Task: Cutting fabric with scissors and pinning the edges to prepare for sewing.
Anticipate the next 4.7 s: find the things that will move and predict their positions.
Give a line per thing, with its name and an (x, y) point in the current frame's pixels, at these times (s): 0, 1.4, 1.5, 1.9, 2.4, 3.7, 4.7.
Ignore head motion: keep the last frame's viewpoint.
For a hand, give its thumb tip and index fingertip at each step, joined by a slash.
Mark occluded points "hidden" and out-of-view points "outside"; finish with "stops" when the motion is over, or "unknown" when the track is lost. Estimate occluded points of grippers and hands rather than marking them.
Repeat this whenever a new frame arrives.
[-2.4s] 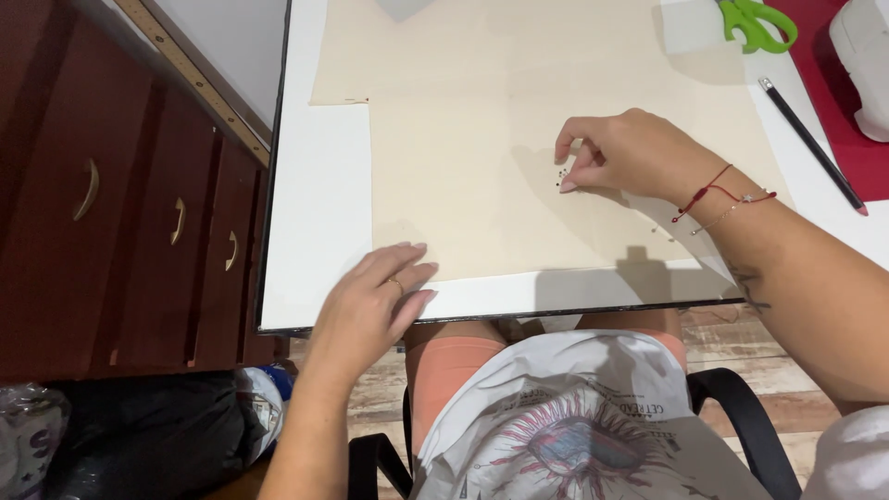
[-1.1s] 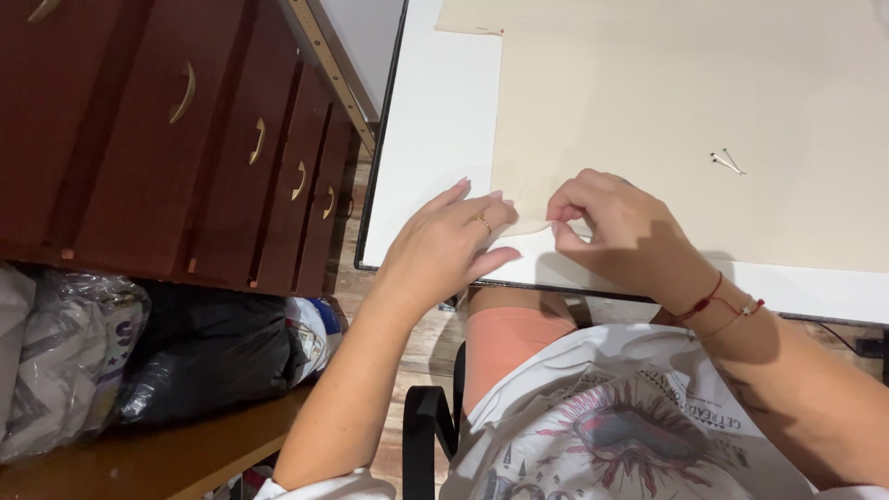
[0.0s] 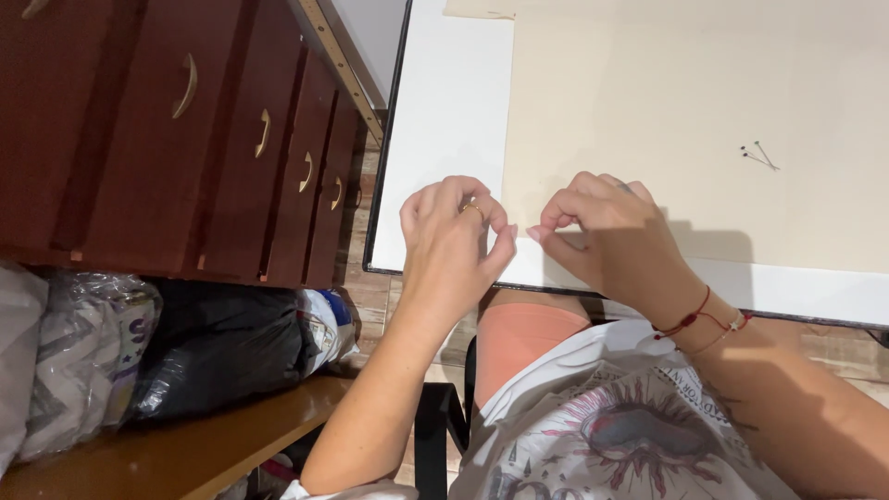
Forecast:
cream fabric piece: (702, 111) (700, 114) (702, 114) (707, 112) (714, 114) (758, 99) (783, 95)
left hand: (507, 236)/(497, 238) (542, 283)/(521, 231) (545, 288)/(522, 231) (569, 309)/(537, 236) (591, 323)/(564, 234) (642, 316)/(618, 244) (682, 332)/(667, 247)
right hand: (547, 231)/(553, 233) (558, 240)/(559, 233) (565, 237)/(567, 235) (574, 241)/(579, 235) (591, 246)/(599, 240) (660, 248)/(668, 256) (708, 259)/(724, 257)

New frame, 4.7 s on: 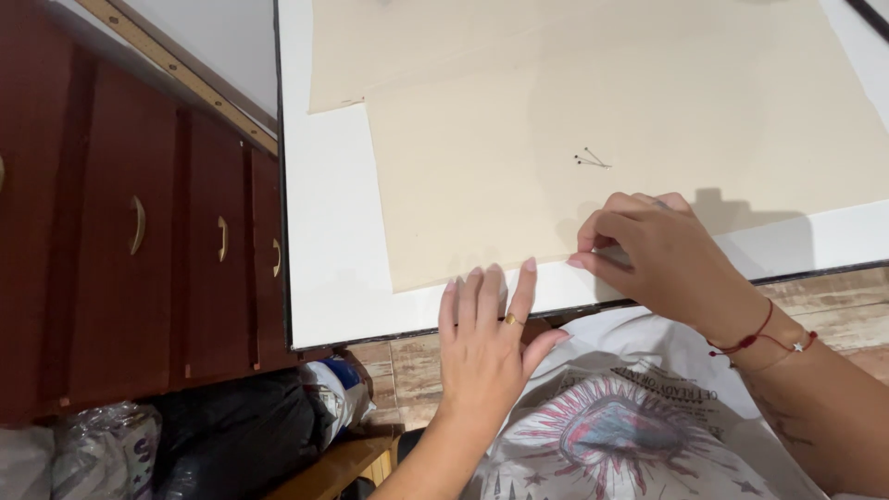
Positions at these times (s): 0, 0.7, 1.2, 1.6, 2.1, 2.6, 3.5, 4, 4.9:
left hand: (571, 334)/(528, 263) (599, 336)/(549, 259) (617, 323)/(574, 252) (645, 331)/(604, 250) (657, 321)/(622, 245) (656, 305)/(635, 240) (723, 324)/(672, 239) (712, 324)/(670, 240) (762, 330)/(719, 232)
right hand: (575, 261)/(590, 254) (602, 251)/(612, 248) (619, 250)/(632, 242) (622, 254)/(643, 245) (637, 250)/(659, 243) (652, 244)/(676, 236) (704, 236)/(711, 235) (706, 238)/(712, 238) (730, 240)/(750, 231)

